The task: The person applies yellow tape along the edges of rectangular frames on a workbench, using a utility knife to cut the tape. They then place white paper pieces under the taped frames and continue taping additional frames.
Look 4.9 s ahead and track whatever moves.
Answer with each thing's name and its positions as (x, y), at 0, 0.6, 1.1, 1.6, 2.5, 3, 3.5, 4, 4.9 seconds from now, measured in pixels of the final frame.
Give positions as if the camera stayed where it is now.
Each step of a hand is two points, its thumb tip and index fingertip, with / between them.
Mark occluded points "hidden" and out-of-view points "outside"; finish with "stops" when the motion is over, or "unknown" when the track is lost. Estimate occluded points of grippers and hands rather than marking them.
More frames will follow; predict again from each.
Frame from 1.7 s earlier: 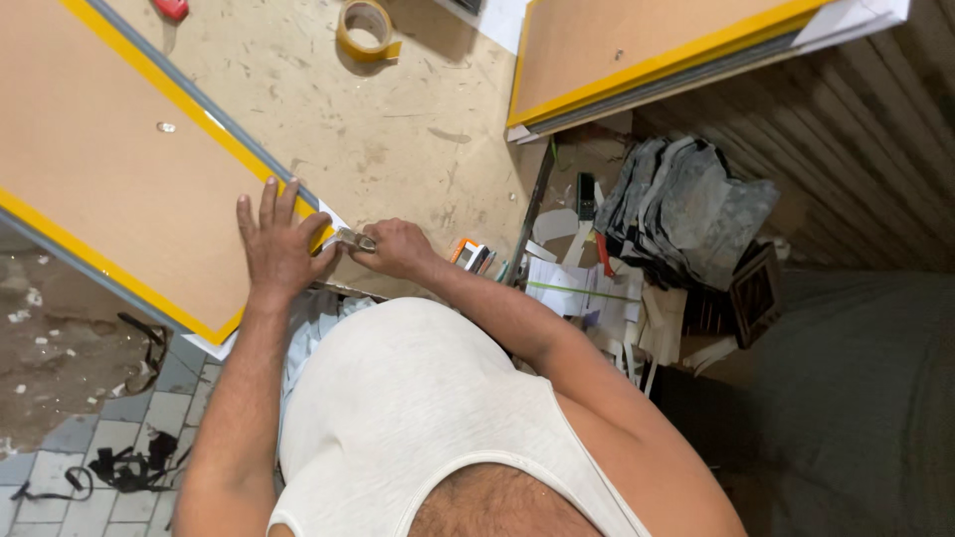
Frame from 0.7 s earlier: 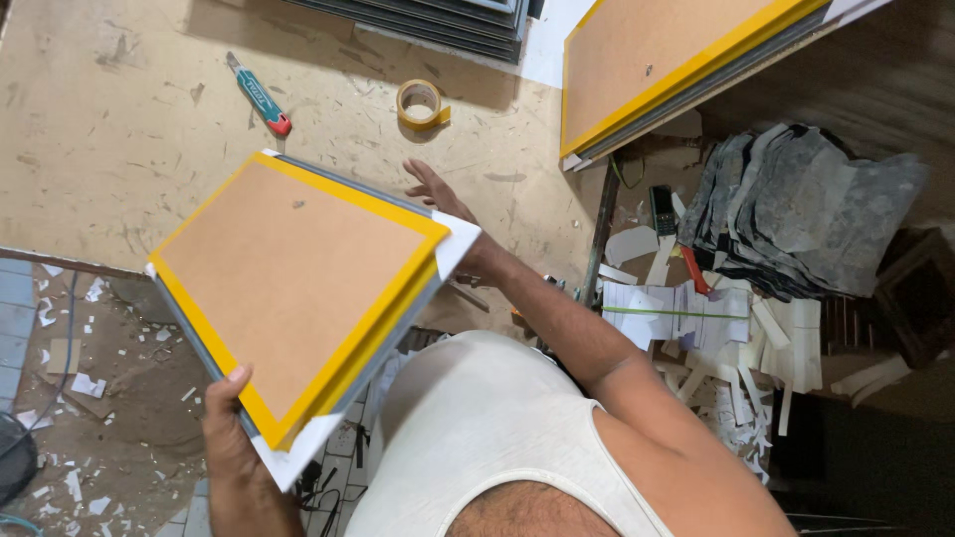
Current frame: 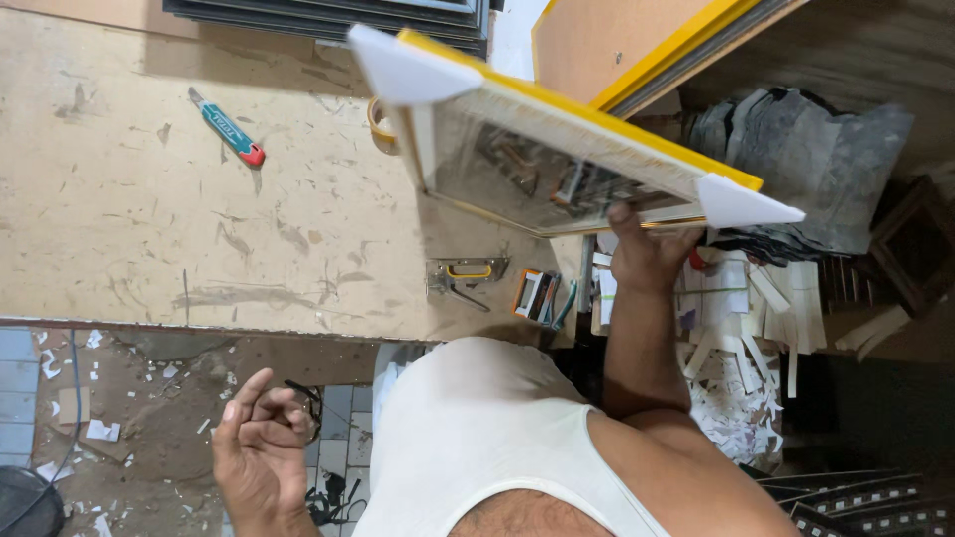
gold picture frame with yellow-taped back and white paper corners: (552, 149) (662, 52) outside stops
roll of yellow tape: (382, 125) (382, 125) (382, 125) (400, 119) (229, 459) (260, 465) (291, 471) (320, 477) (351, 345)
gray-edged frame with brown backing: (328, 4) (328, 4) (328, 4) (328, 4) outside outside (201, 214) (217, 285) (156, 318)
left hand: (230, 407)/(266, 377) (245, 347)/(257, 334) (304, 236)/(307, 229) (423, 134)/(425, 117) (217, 410)/(213, 417) (318, 424)/(316, 429) (321, 454)/(319, 458) (329, 441)/(328, 444) (366, 339)/(337, 330)
right hand: (615, 207)/(681, 164) (693, 75)/(723, 89) (619, 127)/(667, 126) (525, 268)/(529, 264) outside (328, 34)/(327, 34) (368, 227)/(356, 210) (353, 297)/(359, 298) (354, 303)/(335, 292)

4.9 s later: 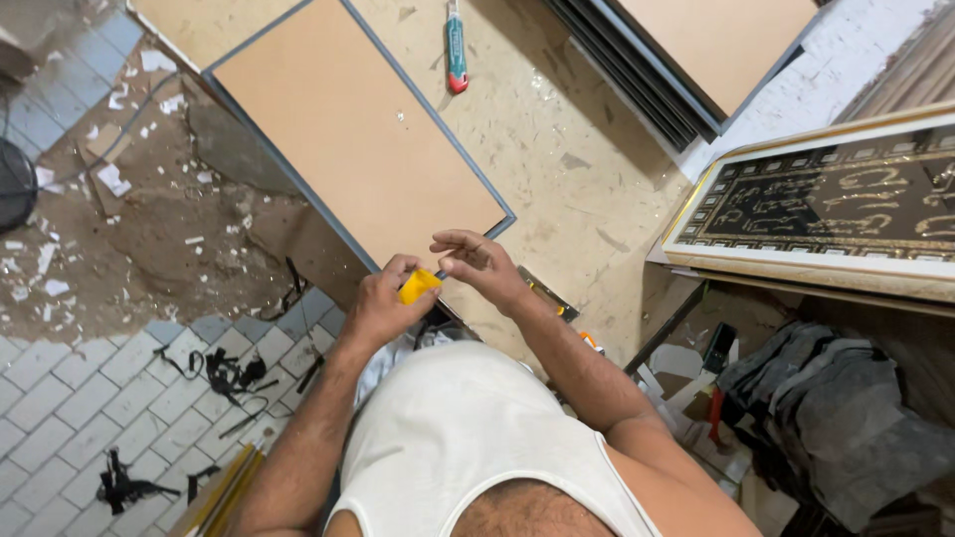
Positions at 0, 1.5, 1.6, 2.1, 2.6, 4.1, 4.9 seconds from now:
roll of yellow tape: (416, 285) (389, 321) (391, 321) (392, 319) (390, 319) (390, 310) (396, 304)
teal and red utility knife: (455, 49) (455, 49) (455, 49) (455, 49) (455, 49) (578, 213) (429, 304)
left hand: (433, 291)/(415, 265) (408, 302)/(406, 309) (408, 302)/(407, 309) (409, 300)/(406, 309) (408, 300)/(406, 308) (408, 297)/(403, 306) (406, 287)/(404, 287)
right hand: (456, 258)/(439, 235) (509, 214)/(513, 212) (510, 214)/(514, 212) (509, 216)/(520, 194) (442, 332)/(432, 275) (576, 225)/(578, 215) (439, 321)/(414, 283)

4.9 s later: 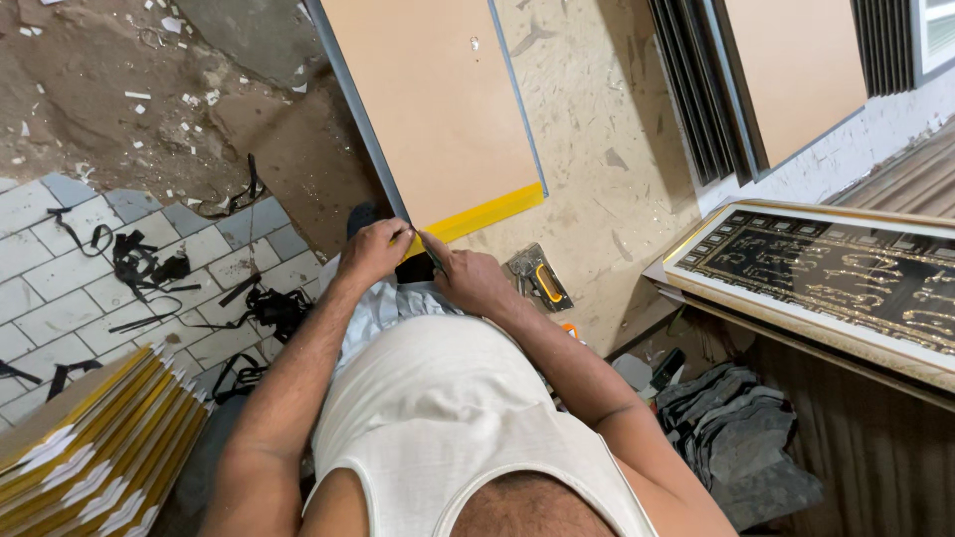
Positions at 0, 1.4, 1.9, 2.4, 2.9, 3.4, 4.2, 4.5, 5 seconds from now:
roll of yellow tape: (400, 243) (405, 189) (399, 197) (396, 196) (405, 199) (438, 195) (388, 93) (362, 94) outside
gray-edged frame with brown backing: (430, 90) (430, 90) (430, 90) (430, 90) (430, 90) (460, 48) (458, 26) stops
teal and red utility knife: (433, 254) (504, 121) stops
left hand: (413, 228)/(408, 228) (451, 232)/(434, 190) (424, 241)/(425, 205) (420, 240)/(423, 207) (431, 240)/(432, 209) (454, 220)/(460, 192) (383, 112)/(419, 107) (346, 109)/(409, 95) outside
right hand: (440, 274)/(425, 227) (465, 222)/(444, 204) (538, 194)/(524, 172) (455, 231)/(437, 210) (579, 183)/(582, 162) (451, 272)/(445, 255) (390, 121)/(422, 117) (393, 151)/(396, 153) (446, 258)/(442, 261)

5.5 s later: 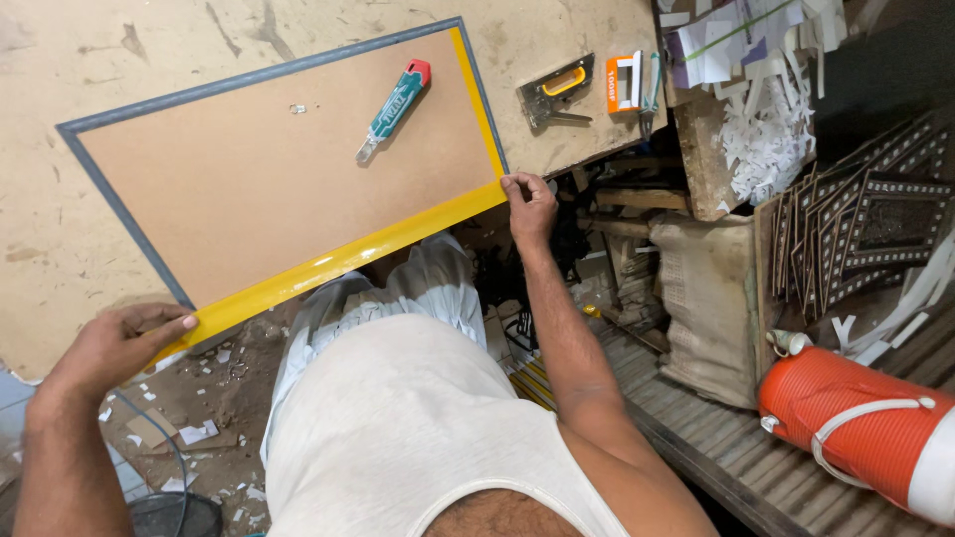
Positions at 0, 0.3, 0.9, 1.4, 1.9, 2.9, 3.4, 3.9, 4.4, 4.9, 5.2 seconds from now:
roll of yellow tape: (161, 343) (164, 340) (170, 329) (233, 323) (234, 323) (249, 311) (252, 312) (198, 323) (215, 277) (218, 289) (219, 290)
teal and red utility knife: (394, 109) (394, 109) (394, 109) (394, 109) (394, 109) (293, 314) (343, 348) (308, 177) stops
left hand: (202, 318)/(189, 316) (207, 312)/(201, 309) (204, 304)/(198, 303) (254, 301)/(249, 303) (254, 300)/(249, 300) (259, 297)/(260, 290) (259, 297)/(258, 290) (237, 315)/(188, 295) (291, 293)/(251, 268) (272, 303)/(255, 285) (271, 299)/(250, 280)
right hand: (503, 170)/(507, 172) (505, 168)/(509, 168) (500, 167)/(510, 162) (307, 327)/(277, 273) (466, 195)/(498, 127) (282, 319)/(296, 303) (301, 339)/(317, 329) (287, 265)/(263, 249) (324, 267)/(282, 267) (498, 163)/(479, 152) (500, 169)/(484, 157)

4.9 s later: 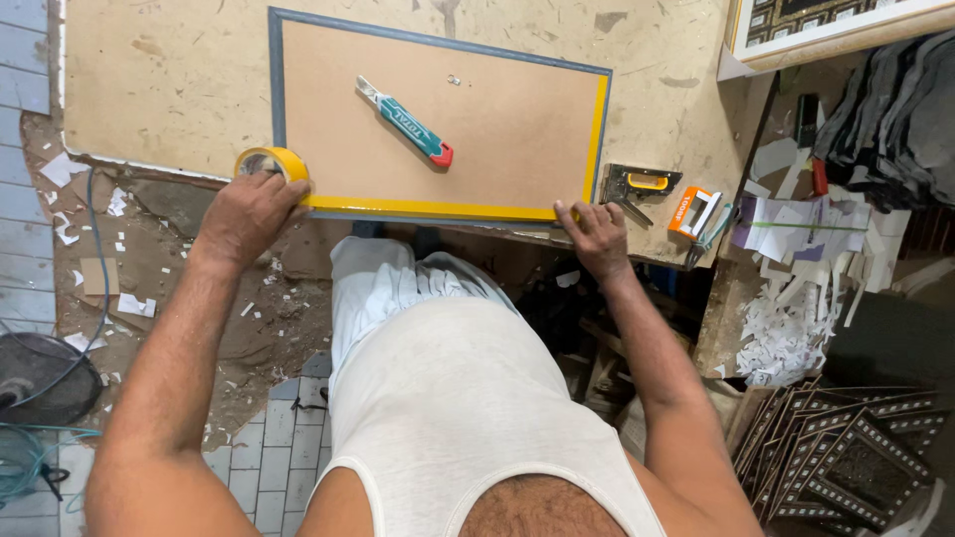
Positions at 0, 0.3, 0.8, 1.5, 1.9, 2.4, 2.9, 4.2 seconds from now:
roll of yellow tape: (272, 173) (273, 173) (276, 177) (266, 179) (264, 172) (264, 177) (241, 239) (305, 230)
gray-edged frame with brown backing: (440, 122) (440, 122) (440, 122) (439, 127) (439, 127) (418, 143) (387, 150) (404, 144)
left hand: (305, 213)/(303, 188) (307, 209)/(304, 181) (313, 204)/(302, 168) (302, 203)/(288, 169) (291, 204)/(295, 174) (301, 196)/(281, 155) (256, 230)/(232, 214) (319, 217)/(316, 218)
right hand: (560, 214)/(550, 195) (559, 219)/(552, 201) (330, 212)/(323, 189) (580, 226)/(577, 205) (565, 241)/(567, 229) (347, 212)/(324, 185) (276, 204)/(258, 185) (286, 17)/(299, 12)

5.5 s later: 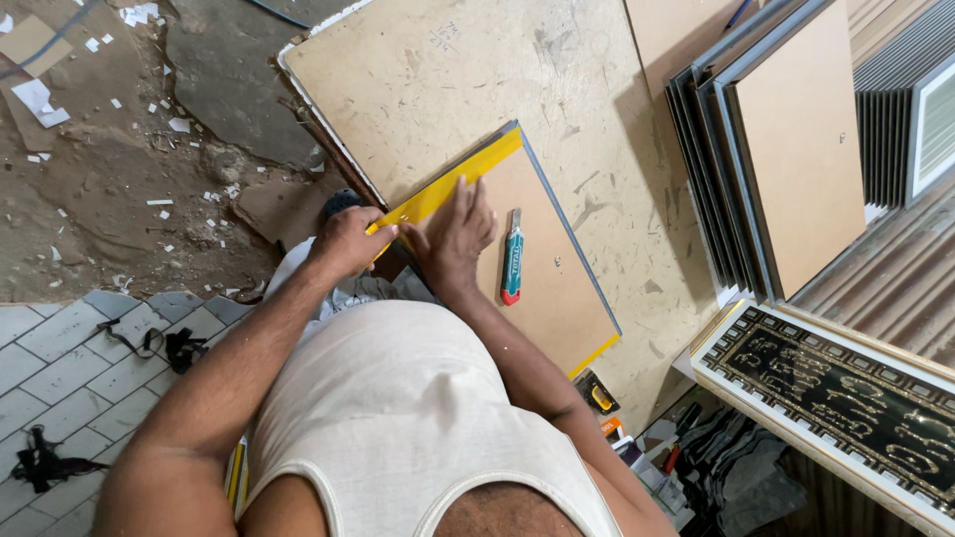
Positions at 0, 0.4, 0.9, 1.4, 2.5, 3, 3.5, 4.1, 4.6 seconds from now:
roll of yellow tape: (373, 234) (376, 229) (372, 232) (372, 231) (363, 211) (370, 211) (405, 216) (498, 267) (503, 172)
teal and red utility knife: (513, 260) (499, 263) (417, 261) (426, 265) (503, 284) stops
left hand: (399, 226)/(389, 224) (402, 224)/(384, 223) (397, 226)/(390, 221) (395, 230)/(385, 224) (407, 225)/(385, 200) (405, 222)/(383, 194) (426, 225)/(417, 198) (503, 288)/(524, 255) (508, 193)/(506, 172)
right hand: (404, 223)/(472, 174) (481, 265)/(504, 256) (422, 281)/(435, 267) (430, 283)/(448, 274) (481, 158)/(472, 144) (410, 230)/(411, 206) (445, 239)/(455, 218) (549, 306)/(553, 311) (590, 334)/(589, 339)

